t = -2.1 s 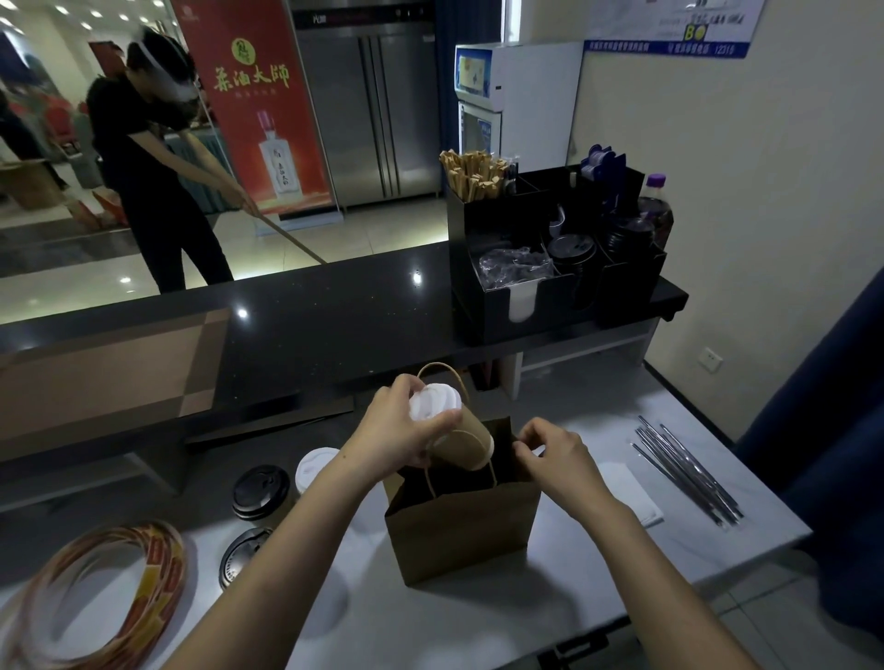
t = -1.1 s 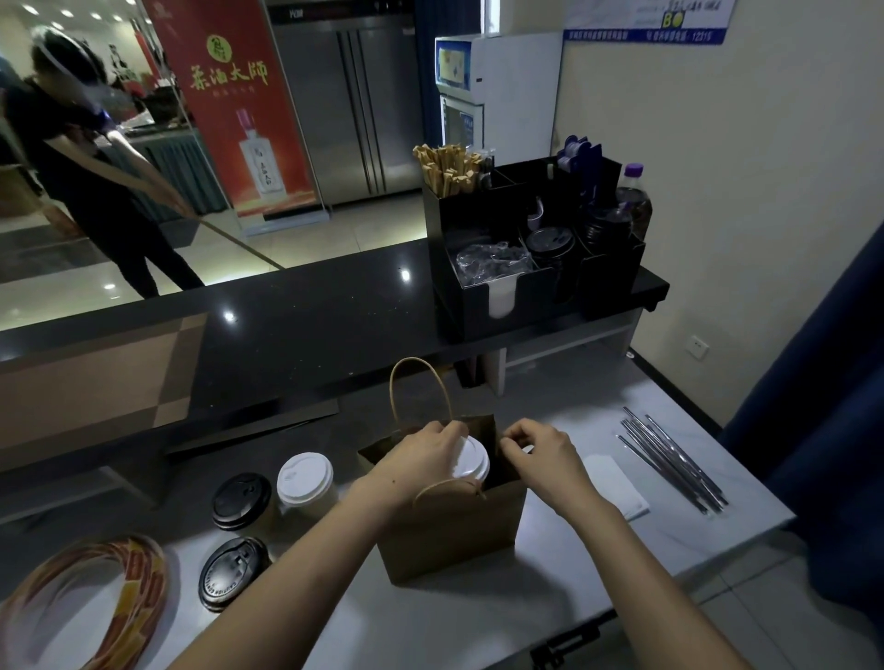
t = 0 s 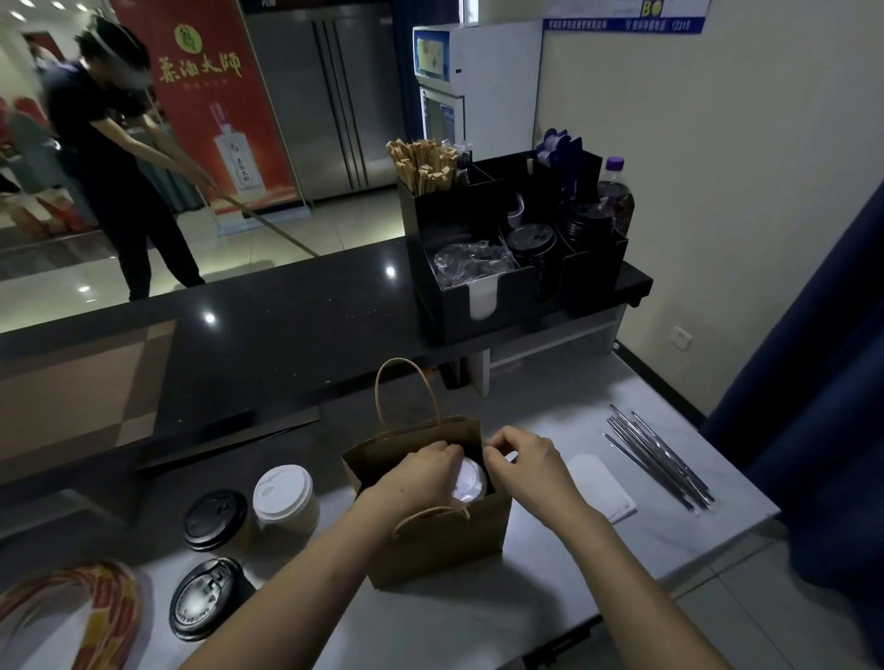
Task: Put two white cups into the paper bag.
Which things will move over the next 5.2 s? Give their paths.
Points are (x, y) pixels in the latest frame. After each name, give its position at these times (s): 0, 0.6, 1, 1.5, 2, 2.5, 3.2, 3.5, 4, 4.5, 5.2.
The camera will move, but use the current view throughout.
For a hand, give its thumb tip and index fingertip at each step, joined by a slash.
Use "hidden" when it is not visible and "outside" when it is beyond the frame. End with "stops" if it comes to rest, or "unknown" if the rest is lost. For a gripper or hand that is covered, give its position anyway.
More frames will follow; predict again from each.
paper cup with white lid: (467, 481) (469, 489) (470, 497) (451, 498) stops
paper cup with white lid: (286, 500) (286, 500) (286, 500) (286, 500) (286, 500) (285, 499) (289, 459) (280, 422) (359, 442) (373, 451) (369, 443)
left hand: (465, 498)/(466, 454) (457, 491)/(463, 461) (457, 500)/(464, 466) (451, 475)/(446, 453) (290, 463)/(287, 458) (308, 501)/(273, 468) (311, 463)/(271, 426) (291, 413)/(250, 369) (373, 436)/(337, 382) (386, 438)/(352, 401) (375, 420)/(343, 402)

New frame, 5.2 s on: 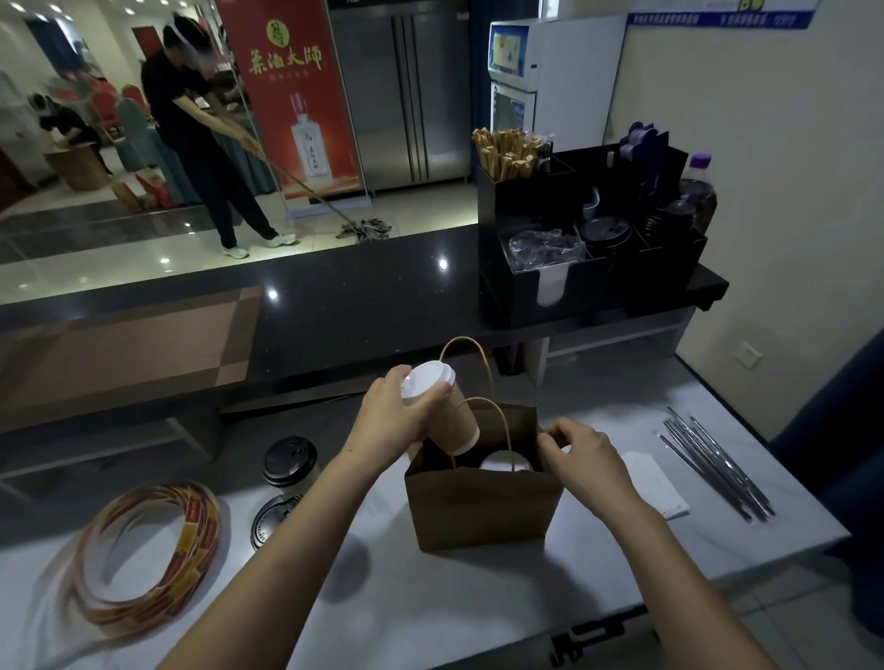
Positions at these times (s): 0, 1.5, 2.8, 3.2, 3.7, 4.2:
paper cup with white lid: (439, 403) (456, 441) (459, 454) (459, 459) (460, 467) (459, 476)
left hand: (447, 384)/(416, 366) (469, 461)/(443, 414) (447, 471)/(454, 429) (438, 456)/(457, 436) (442, 462)/(448, 458) (443, 465)/(447, 466)

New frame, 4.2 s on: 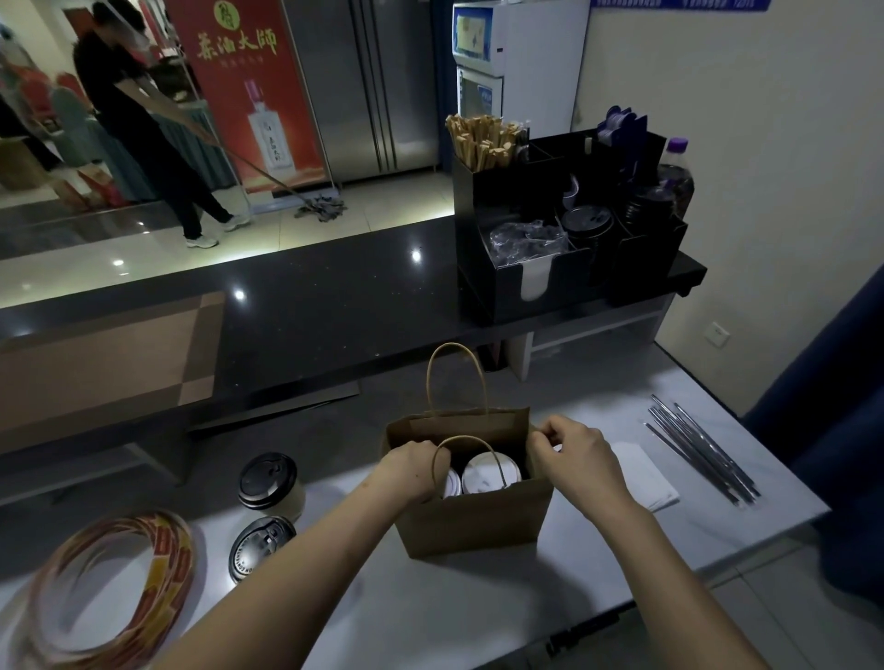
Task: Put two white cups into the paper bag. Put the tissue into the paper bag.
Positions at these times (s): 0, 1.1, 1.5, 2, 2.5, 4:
paper cup with white lid: (450, 483) (429, 476) stops
white tissue: (644, 475) (644, 475) (644, 475) (644, 475) (644, 475) (637, 411)
left hand: (432, 474)/(437, 474) (468, 363)/(475, 364) (590, 373)/(586, 381) (619, 437)/(616, 442) (599, 493)/(590, 492) (598, 414)/(603, 418)
right hand: (538, 433)/(539, 445) (556, 417)/(556, 427) (631, 418)/(631, 427) (685, 446)/(672, 450) (663, 474)/(654, 467) (658, 410)/(657, 411)

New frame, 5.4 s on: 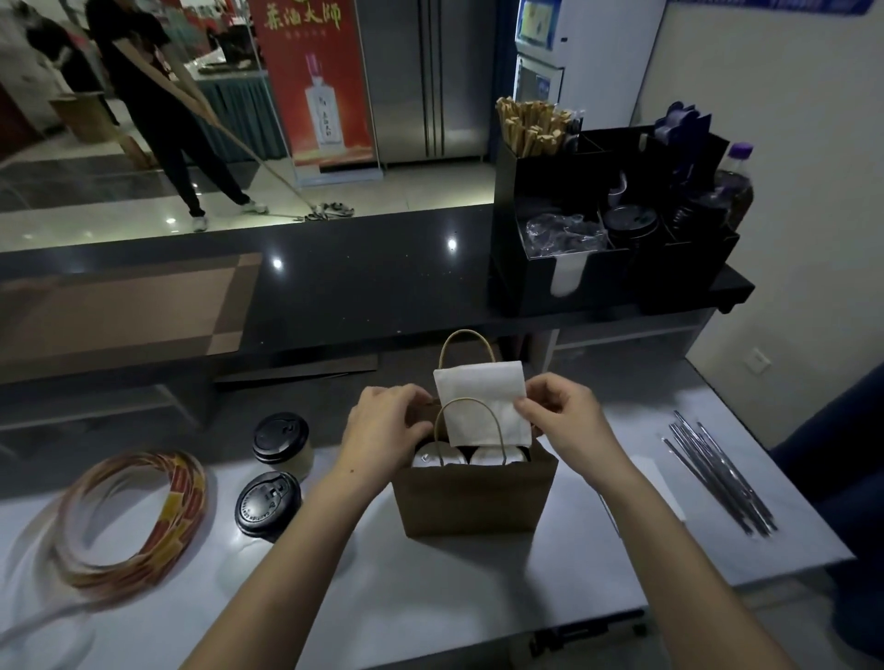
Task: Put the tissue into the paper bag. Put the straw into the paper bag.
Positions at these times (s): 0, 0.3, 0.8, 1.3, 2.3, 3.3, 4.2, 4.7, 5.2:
white tissue: (482, 403) (479, 424) (460, 437) (470, 449) stops
left hand: (432, 423)/(432, 402) (439, 460)/(424, 408) (455, 475)/(421, 398) (457, 466)/(418, 392) (440, 369)/(433, 356) (659, 420)/(654, 411) (650, 485)/(642, 479) (652, 491)/(644, 482) (650, 493)/(643, 483)
right hand: (518, 398)/(517, 399) (509, 414)/(510, 413) (485, 430)/(485, 429) (494, 432)/(502, 433) (544, 376)/(538, 372) (716, 438)/(710, 437) (710, 484)/(705, 484) (709, 484)/(711, 488) (713, 486)/(714, 489)

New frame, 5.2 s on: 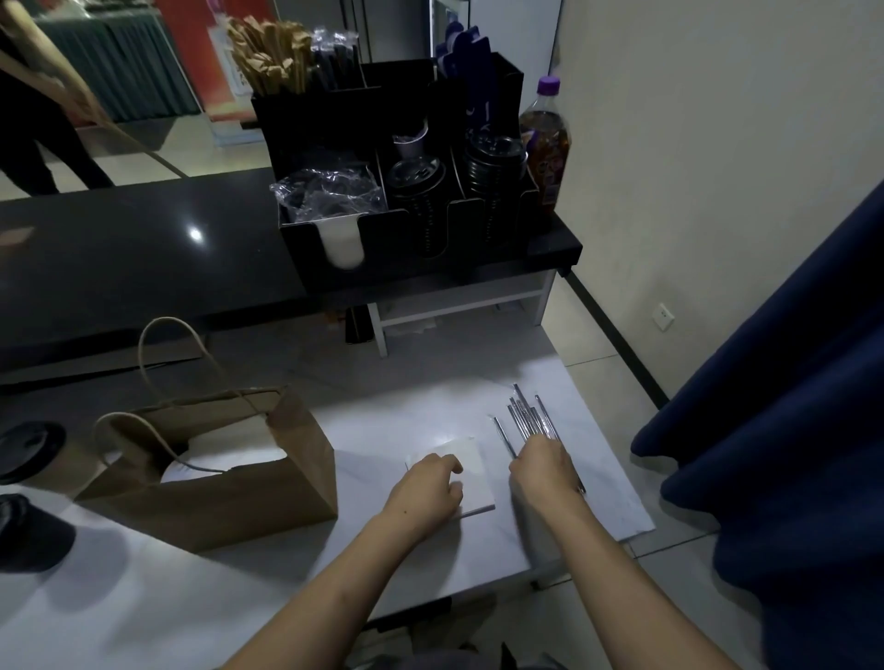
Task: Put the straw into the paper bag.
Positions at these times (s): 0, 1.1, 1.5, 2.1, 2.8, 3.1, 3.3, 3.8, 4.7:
wrapped black straws: (507, 441) (410, 342) (253, 327) (202, 372) (209, 424) (225, 456) (229, 460) (221, 461) (221, 461)
left hand: (456, 479)/(458, 467) (340, 344)/(347, 322) (121, 324)/(145, 297) (85, 433)/(104, 406) (146, 486)/(107, 401) (153, 480)/(113, 396) (157, 481)/(116, 397) (147, 470)/(119, 404) (61, 406)/(66, 366)
right hand: (527, 466)/(526, 469) (400, 347)/(403, 348) (232, 327)/(235, 312) (175, 379)/(178, 364) (207, 438)/(201, 436) (211, 446)/(211, 441) (211, 428)/(210, 423) (215, 414)/(201, 411) (141, 354)/(122, 349)

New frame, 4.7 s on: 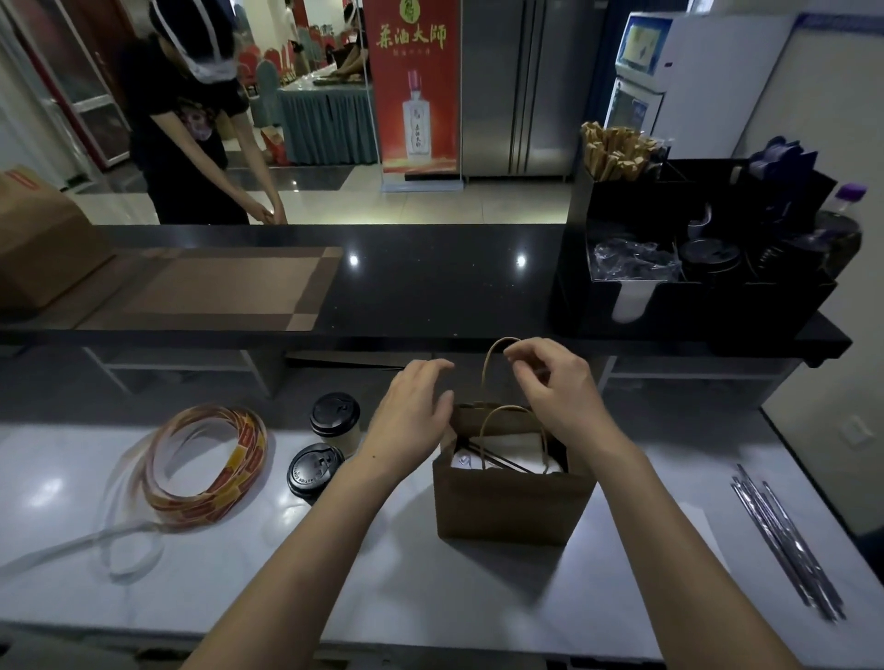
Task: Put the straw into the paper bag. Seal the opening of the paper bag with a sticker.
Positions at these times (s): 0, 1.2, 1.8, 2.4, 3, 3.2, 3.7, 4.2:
coil of red and yellow stickers: (202, 464) (202, 464) (202, 464) (202, 464) (182, 461) (182, 461) (176, 465) (172, 462)
left hand: (447, 388)/(449, 359) (167, 431)/(178, 421) (77, 491)/(80, 484) (106, 495)/(96, 500) (96, 451)/(96, 460) (118, 441)/(107, 448) (153, 467)/(148, 463) (150, 465)/(148, 468)
right hand: (519, 363)/(506, 356) (228, 404)/(217, 402) (164, 462)/(154, 464) (162, 474)/(156, 476) (161, 455)/(149, 458) (167, 429)/(157, 434) (152, 428)/(157, 435) (159, 427)/(156, 430)

